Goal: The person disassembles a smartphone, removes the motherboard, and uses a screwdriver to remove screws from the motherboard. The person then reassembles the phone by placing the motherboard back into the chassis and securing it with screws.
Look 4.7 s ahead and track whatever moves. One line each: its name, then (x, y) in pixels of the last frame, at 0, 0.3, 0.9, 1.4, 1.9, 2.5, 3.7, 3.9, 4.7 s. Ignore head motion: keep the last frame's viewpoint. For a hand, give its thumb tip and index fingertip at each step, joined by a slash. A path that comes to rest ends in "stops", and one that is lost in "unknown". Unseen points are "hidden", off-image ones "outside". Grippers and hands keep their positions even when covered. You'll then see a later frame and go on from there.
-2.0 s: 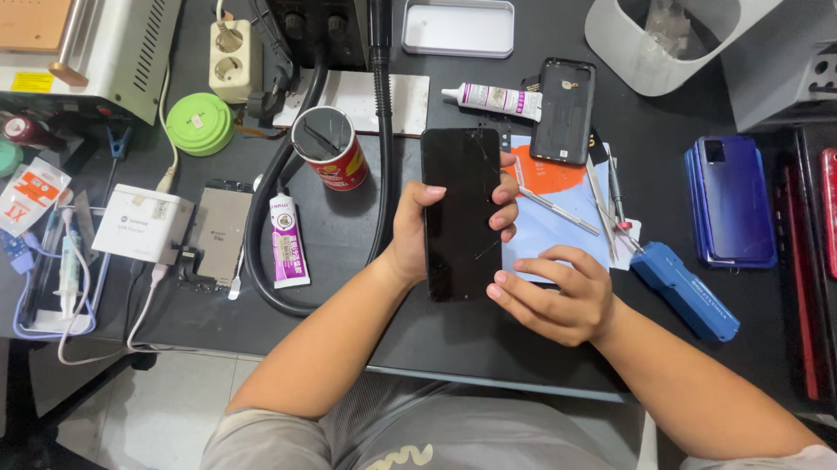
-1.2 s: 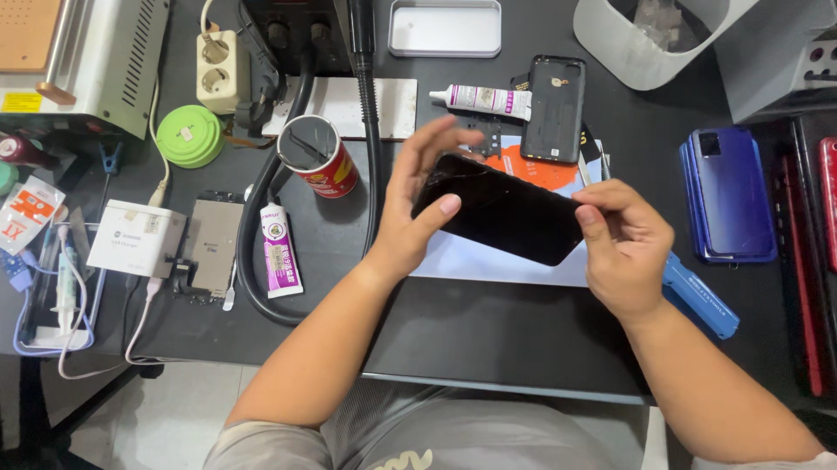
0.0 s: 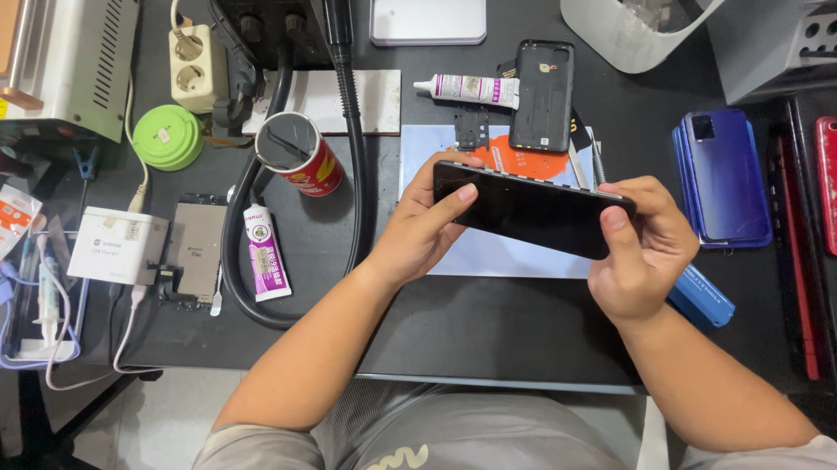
black smartphone with open back: (534, 209) (536, 205) (531, 182) (498, 250) (488, 254) stops
phone motherboard: hidden hidden hidden (447, 191) (447, 191) (447, 191) (457, 190) (460, 188) (464, 196)
left hand: (468, 192)/(474, 167) (474, 199)/(476, 173) (500, 268)/(513, 212) (419, 175)/(439, 148) (411, 198)/(413, 182) (413, 207)/(409, 203) (461, 213)/(460, 167) (456, 205)/(450, 175) (458, 213)/(454, 183)
right hand: (607, 210)/(604, 200) (615, 199)/(615, 189) (550, 189)/(552, 146) (510, 239)/(493, 212) (490, 290)/(475, 219) (488, 291)/(474, 227) (513, 212)/(509, 197) stops

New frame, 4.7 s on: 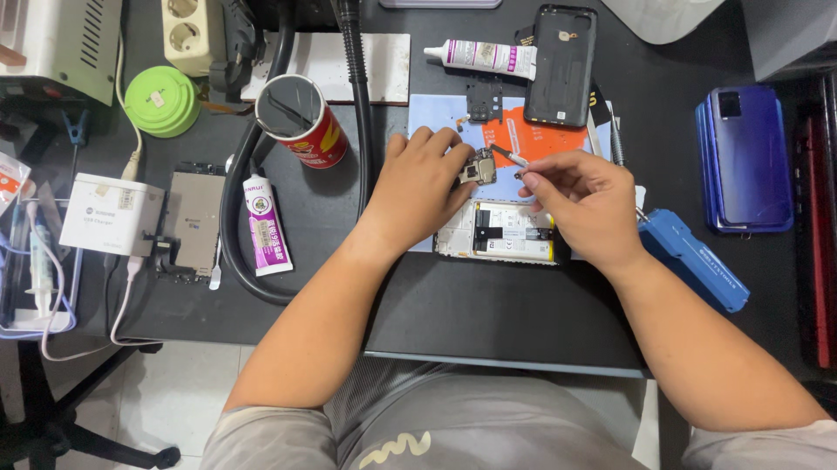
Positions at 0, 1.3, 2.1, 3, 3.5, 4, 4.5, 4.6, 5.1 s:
phone motherboard: (476, 168) hidden (468, 173) (474, 170) (482, 144) (478, 147) (481, 153) stops
left hand: (469, 186)/(467, 155) (491, 187)/(491, 180) (451, 156)/(440, 156) (468, 188)/(457, 160) (487, 165)/(486, 139) (483, 155)/(474, 134) (483, 159)/(473, 134) (483, 157)/(471, 136) (483, 158)/(467, 146)

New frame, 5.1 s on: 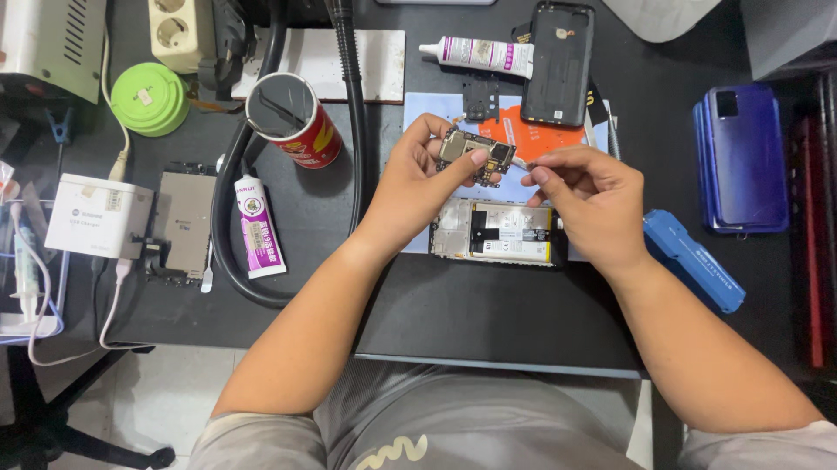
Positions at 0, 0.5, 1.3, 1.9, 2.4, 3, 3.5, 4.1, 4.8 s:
phone motherboard: (476, 153) (477, 146) (464, 134) (494, 160) (495, 166) (496, 174) (504, 182) (513, 178) (520, 189)
left hand: (478, 158)/(462, 145) (477, 157)/(470, 117) (467, 150)/(456, 130) (479, 158)/(472, 150) (485, 167)/(480, 147) (492, 173)/(495, 141) (503, 183)/(501, 151) (508, 189)/(513, 156) (517, 200)/(526, 175)
right hand: (539, 175)/(539, 163) (539, 175)/(539, 168) (536, 182)/(538, 169) (543, 176)/(546, 163) (548, 172)/(550, 161) (539, 184)/(539, 169) (529, 192)/(533, 180) (526, 199)/(556, 165) (530, 206)/(556, 170)

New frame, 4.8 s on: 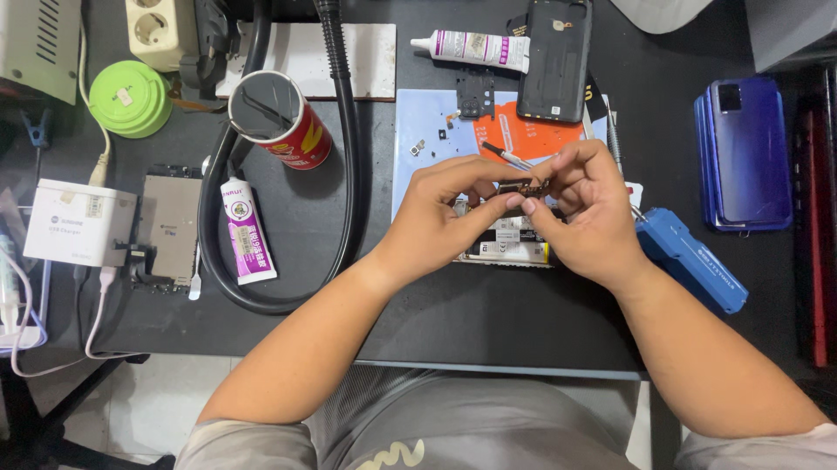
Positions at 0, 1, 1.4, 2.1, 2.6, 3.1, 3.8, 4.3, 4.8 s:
phone motherboard: (518, 189) (508, 180) (508, 181) (507, 184) (505, 184) (504, 185) (516, 179) (486, 164) (495, 158)
left hand: (515, 202)/(524, 176) (496, 175)/(485, 161) (496, 177)/(484, 160) (504, 186)/(494, 167) (503, 185)/(494, 169) (504, 184)/(493, 166) (506, 215)/(517, 156) (471, 150)/(484, 179) (483, 160)/(487, 156)
right hand: (528, 205)/(555, 168) (531, 191)/(539, 165) (531, 191)/(538, 166) (526, 187)/(533, 174) (523, 190)/(536, 179) (522, 195)/(533, 185) (569, 188)/(587, 187) (556, 169)/(566, 159) (551, 172)/(559, 159)

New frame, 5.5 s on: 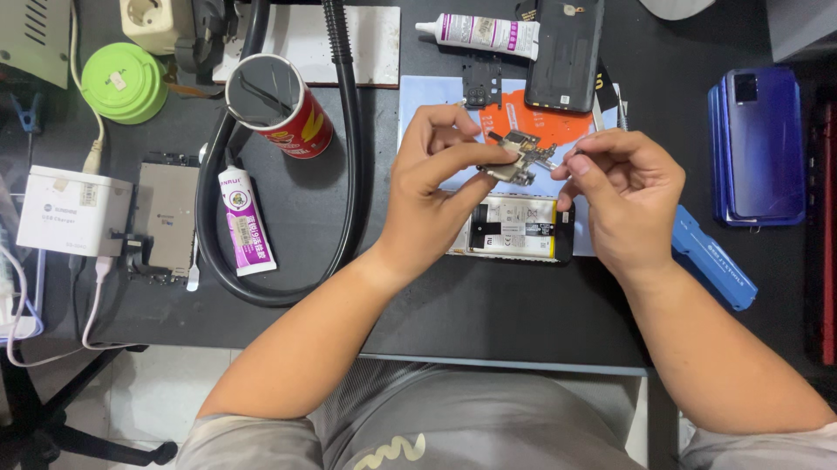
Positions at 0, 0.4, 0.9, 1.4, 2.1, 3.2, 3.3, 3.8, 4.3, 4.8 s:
left hand: (488, 179)/(503, 158) (486, 190)/(509, 174) (511, 179)/(521, 138) (518, 187)/(515, 142) (521, 193)/(522, 150) (517, 192)/(519, 149) stops
right hand: (577, 160)/(584, 150) (576, 174)/(578, 159) (568, 175)/(570, 164) (549, 173)/(557, 163) (546, 180)/(560, 162) (548, 178)/(548, 167) (553, 180)/(553, 170) (545, 180)/(555, 163) stops

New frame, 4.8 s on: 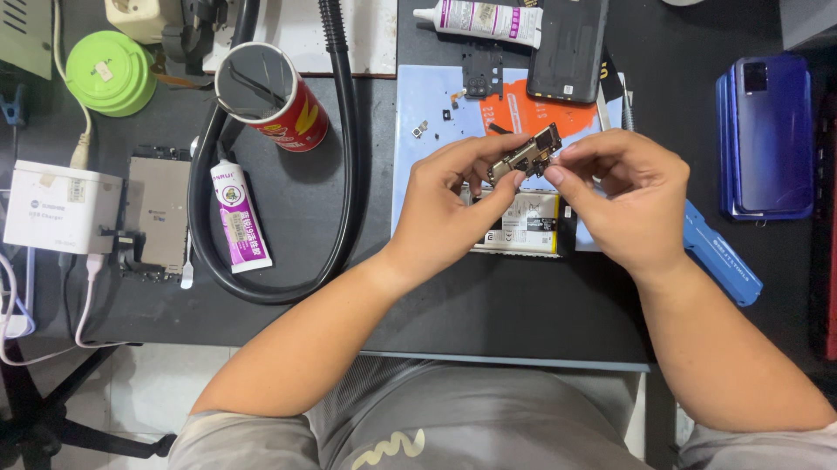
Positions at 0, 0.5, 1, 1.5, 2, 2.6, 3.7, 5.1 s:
phone motherboard: (526, 155) (529, 158) (542, 172) (538, 167) (541, 168) (539, 168) (538, 171) (544, 184)
left hand: (518, 180)/(522, 136) (521, 184)/(526, 142) (531, 198)/(537, 153) (527, 190)/(523, 148) (534, 191)/(526, 154) (532, 195)/(526, 132) (533, 198)/(526, 136) (534, 206)/(522, 147)
right hand: (555, 172)/(566, 154) (549, 172)/(561, 159) (556, 183)/(612, 139) (558, 183)/(573, 140) (557, 181)/(566, 179) (551, 181)/(555, 174) (567, 172)/(570, 169) (586, 185)/(583, 181)

